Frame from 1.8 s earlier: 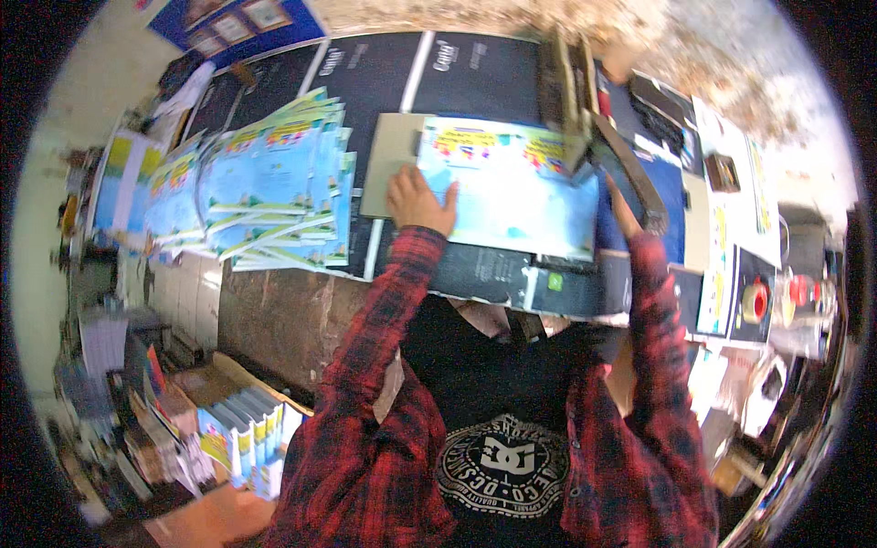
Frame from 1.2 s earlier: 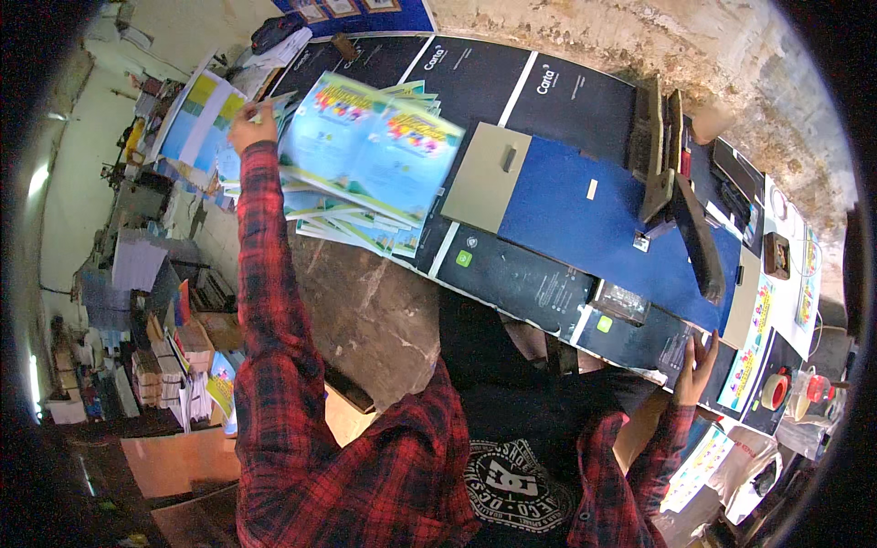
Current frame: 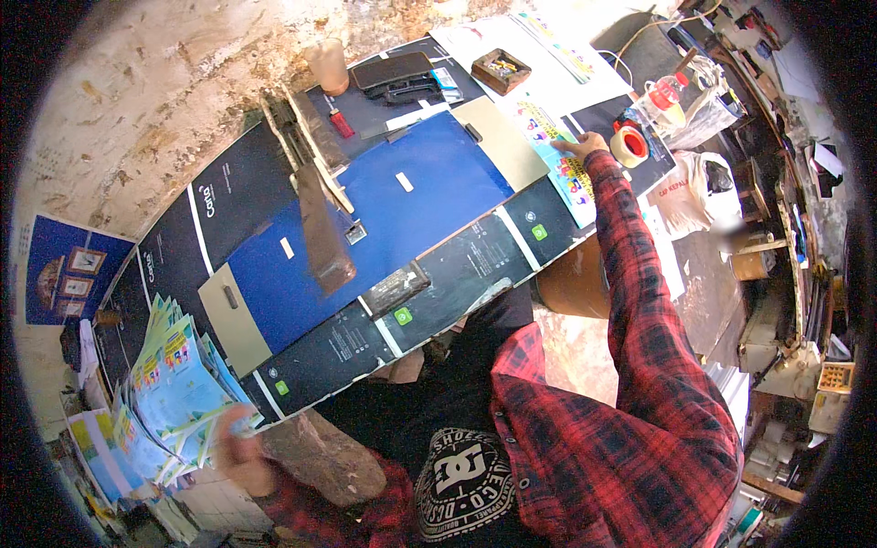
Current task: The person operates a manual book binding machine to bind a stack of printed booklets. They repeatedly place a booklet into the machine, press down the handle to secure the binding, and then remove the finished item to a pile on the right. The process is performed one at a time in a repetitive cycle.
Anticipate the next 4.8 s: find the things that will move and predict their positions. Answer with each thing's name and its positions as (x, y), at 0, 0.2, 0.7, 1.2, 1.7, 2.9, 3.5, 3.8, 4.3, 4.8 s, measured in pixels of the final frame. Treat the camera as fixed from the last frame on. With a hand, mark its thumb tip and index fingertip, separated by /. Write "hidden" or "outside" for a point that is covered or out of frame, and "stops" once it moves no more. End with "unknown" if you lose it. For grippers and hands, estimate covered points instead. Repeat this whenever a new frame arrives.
light blue printed booklet: (559, 158) (551, 148) (557, 162) (441, 276) (398, 278) (418, 210) (413, 201) (400, 210) (410, 206) (415, 202)
left hand: (240, 428)/(233, 410) (113, 368)/(110, 356) (401, 399)/(372, 337) (395, 294)/(398, 283) (342, 307)/(349, 294) (327, 248)/(336, 243) (320, 240)/(326, 237) (300, 250)/(308, 247) (312, 243)/(319, 242) (328, 234)/(334, 234)
right hand: (553, 143)/(580, 142) (561, 131)/(579, 141) (582, 146)/(588, 159) (422, 204)/(431, 189) (405, 251)/(412, 203) (401, 210)/(421, 176) (404, 190)/(424, 155) (381, 201)/(398, 168) (379, 204)/(395, 165) (374, 209)/(386, 170)

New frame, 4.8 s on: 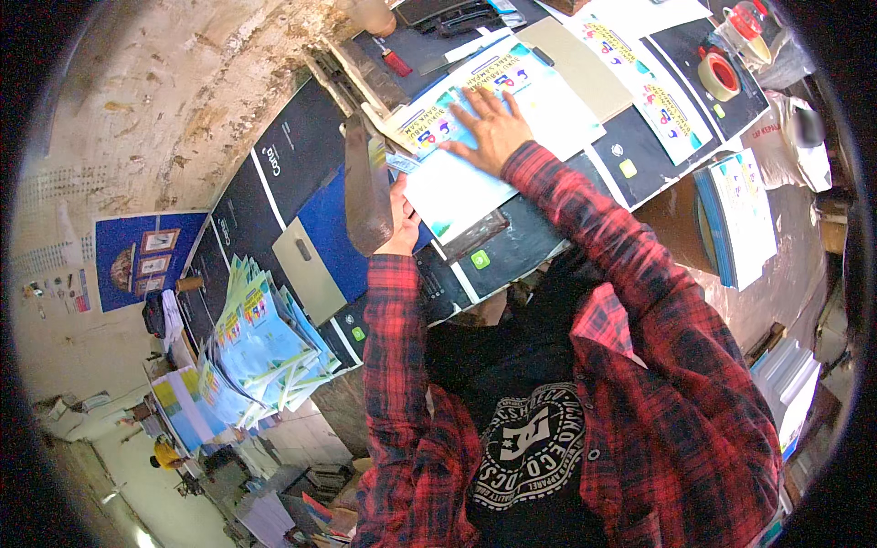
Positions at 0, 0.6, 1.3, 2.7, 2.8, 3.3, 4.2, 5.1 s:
light blue printed booklet: (486, 137) (483, 141) (475, 140) (449, 157) (440, 166) (442, 173) (416, 187) (413, 193)
dark metal binding machine handle: (366, 188) (366, 188) (361, 163) (436, 123) (436, 123) (394, 164) (361, 189) (361, 189)
left hand: (397, 177)/(405, 176) (444, 211)/(410, 188) (449, 202)/(412, 182) (422, 210)/(396, 191) (420, 213)/(393, 195) (421, 220)/(395, 200) (334, 232)/(344, 229) (332, 242)/(337, 241)
right hand: (443, 147)/(452, 105) (476, 125)/(473, 88) (381, 254)/(368, 170) (489, 74)/(493, 37) (382, 88)/(386, 32) (408, 236)/(371, 175) (444, 191)/(443, 136) (423, 201)/(427, 144)

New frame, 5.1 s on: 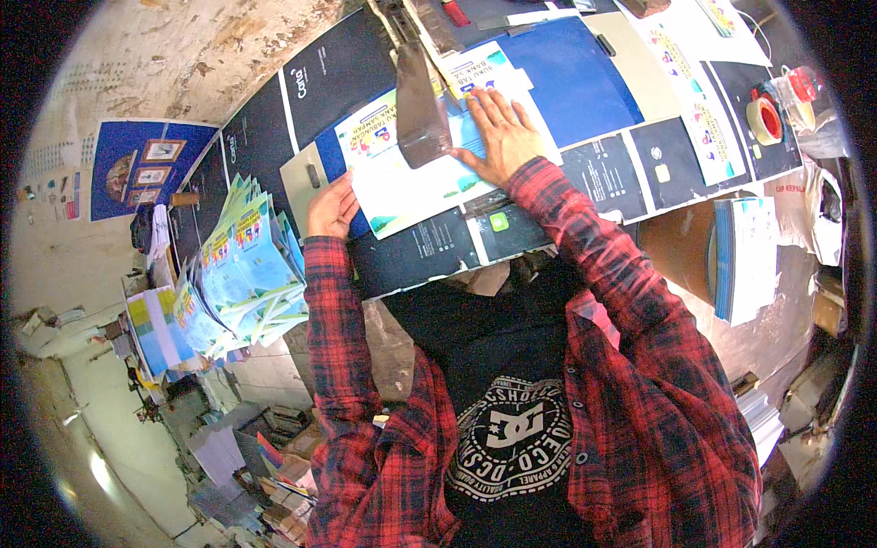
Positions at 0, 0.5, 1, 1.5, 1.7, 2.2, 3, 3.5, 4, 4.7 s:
light blue printed booklet: (445, 140) (448, 139) (448, 143) (446, 139) (454, 129) (449, 131) (418, 147) (414, 153) (414, 156) (256, 253)
dark metal binding machine handle: (421, 107) (421, 107) (390, 94) (450, 87) (450, 87) (450, 87) (450, 87) (416, 106) (422, 103) (422, 103)
left hand: (348, 172)/(352, 173) (458, 163)/(425, 130) (460, 165)/(428, 135) (456, 159)/(423, 133) (442, 123)/(404, 107) (424, 119)/(379, 108) (460, 166)/(421, 137) (460, 168)/(422, 139) (358, 192)/(330, 194) (216, 273)/(201, 276)
right hand: (456, 149)/(474, 95) (481, 139)/(484, 100) (385, 131)/(378, 61) (429, 16)/(441, 2) (556, 68)/(562, 46) (538, 75)/(550, 56) (521, 60)/(522, 58) (413, 169)/(391, 90) (474, 17)/(490, 11) (618, 198)/(640, 157)

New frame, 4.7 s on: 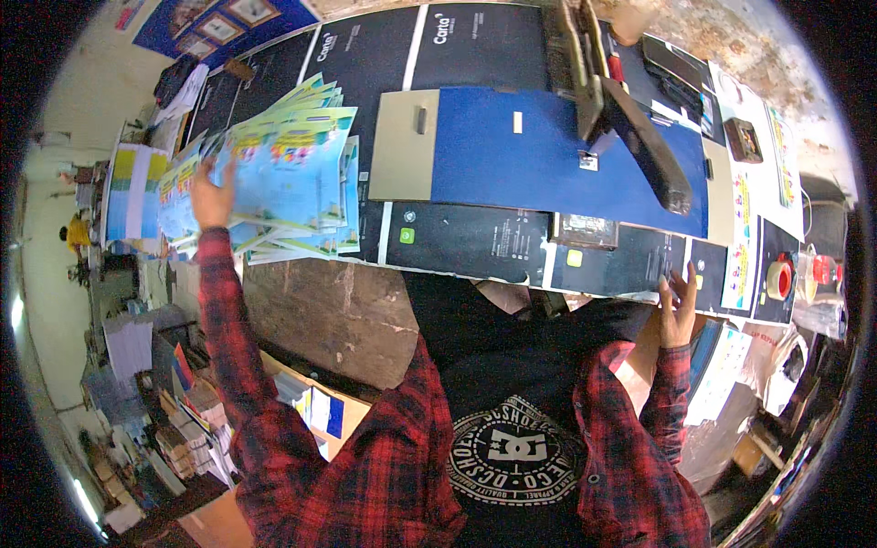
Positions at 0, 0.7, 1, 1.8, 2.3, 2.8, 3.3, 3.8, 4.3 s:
light blue printed booklet: (281, 167) (274, 171) (255, 173) stops
light blue printed booklet: (740, 244) (735, 241) (731, 235) (739, 242) (705, 300) (613, 204) (614, 177) (617, 175) (628, 175)
left hand: (239, 165)/(217, 161) (284, 160)/(263, 145) (268, 230)/(261, 200) (390, 358)/(383, 295) (655, 315)/(646, 248) (555, 178)/(557, 173) (520, 141)/(527, 145) (524, 132)/(525, 137) (535, 140)/(535, 141)
right hand: (661, 281)/(687, 258) (727, 234)/(748, 246) (725, 230)/(745, 239) (745, 221)/(744, 238) (716, 285)/(710, 297) (631, 147)/(644, 129) (605, 162)/(629, 142) (610, 152)/(634, 134) (627, 158)/(657, 137)

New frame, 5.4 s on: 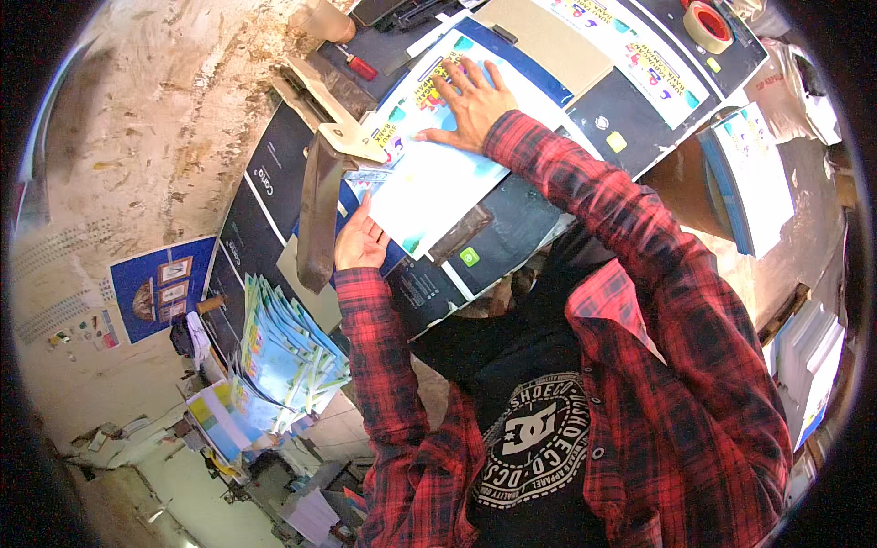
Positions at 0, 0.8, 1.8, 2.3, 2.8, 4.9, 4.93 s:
light blue printed booklet: (459, 141) (454, 132) (465, 131) (445, 138) (445, 138) (414, 173) (417, 168)
dark metal binding machine handle: (318, 212) (318, 212) (318, 212) (318, 212) (340, 193) (324, 208) (324, 208)
left hand: (365, 197)/(373, 191) (374, 188)/(382, 184) (425, 208)/(388, 188) (429, 193)/(395, 180) (438, 199)/(403, 181) (387, 222)/(362, 215) (383, 221)/(359, 218)

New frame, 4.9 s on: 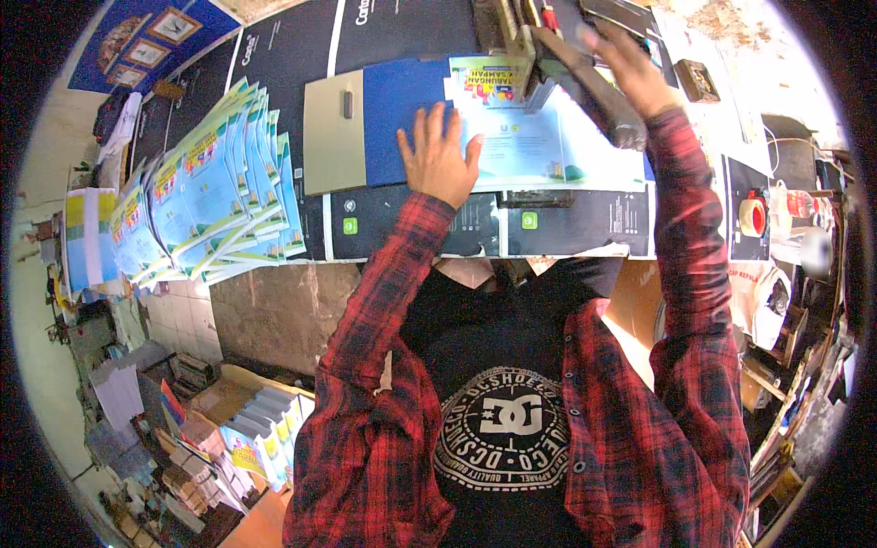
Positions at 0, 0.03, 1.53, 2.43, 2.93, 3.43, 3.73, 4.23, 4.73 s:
light blue printed booklet: (545, 126) (551, 125) (497, 127) (498, 128) (496, 127) (484, 123) (459, 127) stops
dark metal binding machine handle: (596, 89) (596, 89) (596, 89) (562, 84) (587, 91) (587, 91) (587, 91) (552, 73) (602, 86)
left hand: (484, 137)/(461, 112) (481, 133)/(455, 111) (505, 155)/(488, 111) (516, 153)/(493, 112) (503, 154)/(481, 113) (496, 151)/(475, 110) (471, 152)/(450, 112) (469, 152)/(444, 113) (376, 146)/(345, 125)
right hand: (591, 74)/(602, 45) (596, 84)/(613, 54) (535, 151)/(558, 110) (524, 117)/(542, 47) (609, 114)/(610, 105) (606, 98)/(605, 99) (589, 94)/(589, 94) (513, 127)/(545, 53) (582, 26)/(567, 0)

